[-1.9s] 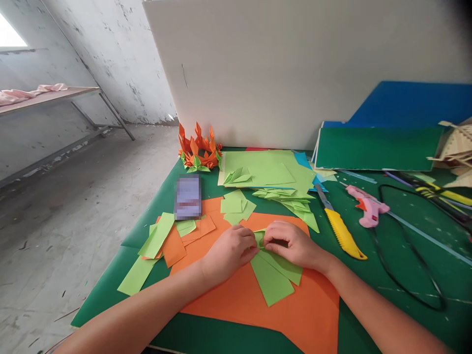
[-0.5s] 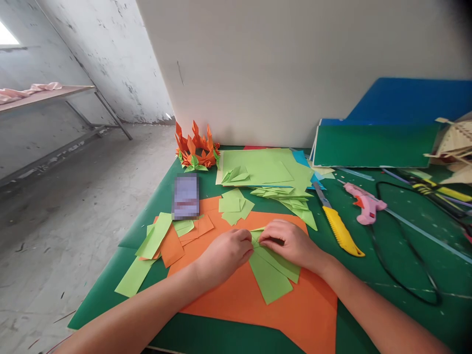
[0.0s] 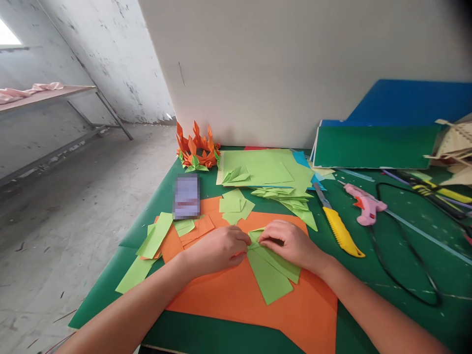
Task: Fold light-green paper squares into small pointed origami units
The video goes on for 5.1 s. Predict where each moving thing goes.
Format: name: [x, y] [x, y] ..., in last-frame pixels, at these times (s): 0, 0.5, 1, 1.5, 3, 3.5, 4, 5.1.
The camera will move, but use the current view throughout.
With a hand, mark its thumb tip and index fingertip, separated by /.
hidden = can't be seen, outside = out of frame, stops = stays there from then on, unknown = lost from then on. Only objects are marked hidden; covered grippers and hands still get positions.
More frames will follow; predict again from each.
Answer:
left hand: [245, 252]/[245, 261] [245, 250]/[251, 259] [244, 253]/[248, 263] [243, 250]/[255, 257] [257, 252]/[252, 253] [248, 247]/[250, 251] [249, 248]/[253, 251] [246, 250]/[259, 249]
right hand: [261, 240]/[261, 245] [261, 241]/[260, 246] [261, 240]/[261, 246] [262, 240]/[261, 246] [270, 228]/[259, 229] [267, 240]/[259, 234] [265, 235]/[265, 242] [265, 242]/[261, 245]

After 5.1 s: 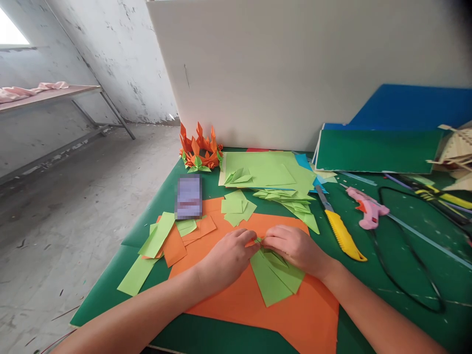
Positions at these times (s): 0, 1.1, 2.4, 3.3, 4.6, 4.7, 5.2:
right hand: [267, 243]/[263, 247] [268, 245]/[264, 248] [271, 244]/[265, 248] [276, 244]/[278, 254] [264, 239]/[273, 247] [265, 240]/[273, 247] [268, 242]/[267, 247]

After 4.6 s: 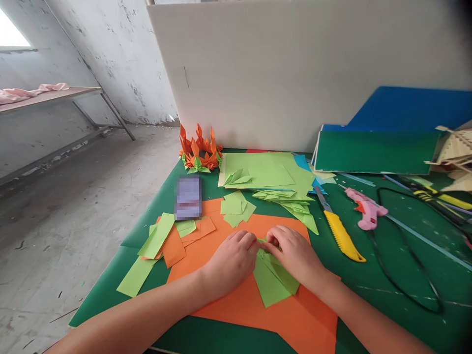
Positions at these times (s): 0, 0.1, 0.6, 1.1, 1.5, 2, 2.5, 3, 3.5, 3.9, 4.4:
right hand: [263, 240]/[272, 248] [264, 241]/[272, 248] [267, 243]/[266, 248] [270, 244]/[267, 252] [268, 243]/[266, 253] [267, 244]/[268, 254] [267, 244]/[266, 253] [268, 244]/[268, 254] [268, 246]/[265, 252] [268, 248]/[270, 256] [273, 247]/[276, 253]

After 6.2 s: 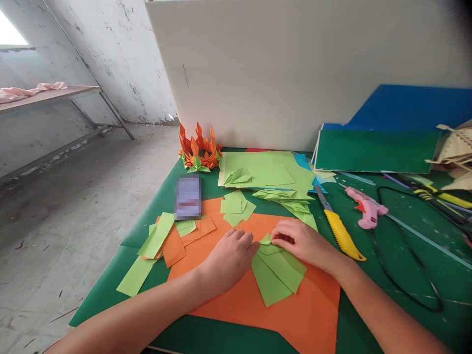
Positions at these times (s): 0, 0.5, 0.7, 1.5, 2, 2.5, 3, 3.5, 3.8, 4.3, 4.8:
small light-green folded paper unit: [265, 242] [265, 240] [266, 240] [263, 240] [262, 242] [258, 244] stops
left hand: [249, 254]/[254, 249] [249, 257]/[253, 253] [251, 254]/[254, 252] [252, 250]/[258, 251] [246, 249]/[243, 259] [250, 249]/[241, 259] [249, 248]/[247, 255] [248, 246]/[250, 251] [248, 244]/[252, 250] [245, 250]/[254, 254] [232, 264]/[240, 268]
right hand: [274, 238]/[275, 244] [273, 238]/[272, 243] [277, 237]/[275, 243] [272, 238]/[266, 246] [277, 237]/[268, 246] [268, 250]/[264, 250] [263, 248]/[265, 254] [266, 245]/[264, 249] stops

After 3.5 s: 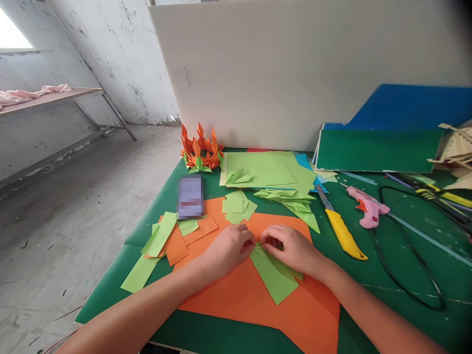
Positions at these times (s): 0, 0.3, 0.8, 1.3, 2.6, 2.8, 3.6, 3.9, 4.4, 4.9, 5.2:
small light-green folded paper unit: [259, 245] [259, 246] [260, 247] [260, 245] [261, 242] [262, 240] [264, 231] [264, 226] [256, 195] [243, 178] [246, 178]
light-green paper rectangle: [290, 269] [290, 269] [290, 269] [290, 269] [290, 269] [290, 269] [290, 269] [290, 269] [298, 258] [294, 259] [272, 227]
light-green paper rectangle: [274, 276] [274, 276] [274, 276] [274, 276] [274, 276] [274, 276] [274, 276] [274, 276] [274, 276] [268, 269] [267, 269]
left hand: [250, 244]/[252, 250] [250, 243]/[254, 249] [247, 248]/[256, 253] [234, 263]/[242, 266] [252, 247]/[249, 250] [253, 244]/[249, 247] [249, 230]/[252, 237] [249, 227]/[248, 235] [242, 203]/[241, 203] [236, 181]/[240, 179] [260, 219]/[255, 210]
right hand: [268, 244]/[266, 248] [267, 242]/[264, 246] [266, 241]/[264, 246] [268, 241]/[265, 246] [269, 244]/[262, 242] [269, 241]/[260, 239] [272, 230]/[266, 221] [277, 220]/[274, 211] [270, 256]/[259, 235] [273, 234]/[262, 233] [280, 218]/[274, 210]

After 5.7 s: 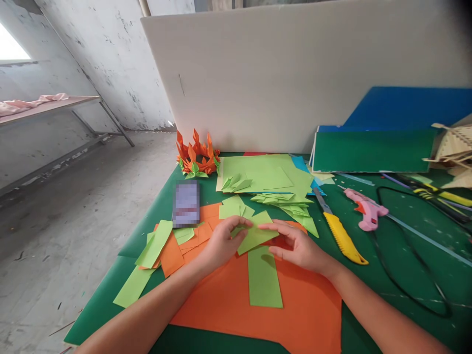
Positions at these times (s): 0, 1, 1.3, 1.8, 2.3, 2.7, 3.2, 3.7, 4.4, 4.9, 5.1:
light-green paper rectangle: [255, 232] [262, 244] [261, 246] [260, 249] [259, 251] [256, 248] [255, 249] [255, 247] stops
left hand: [245, 230]/[250, 228] [258, 243]/[258, 237] [257, 242]/[261, 240] [256, 245]/[259, 247] [250, 248]/[258, 251] [248, 247]/[256, 249] [246, 247]/[253, 254] [250, 249]/[255, 257] [249, 249]/[248, 267] stops
right hand: [270, 246]/[259, 228] [269, 235]/[268, 230] [270, 234]/[270, 237] [270, 233]/[272, 238] [267, 235]/[266, 234] [271, 245]/[262, 249] [268, 249]/[257, 253] [268, 250]/[254, 249] [272, 252]/[260, 253] [270, 253]/[260, 256] [278, 235]/[270, 238]

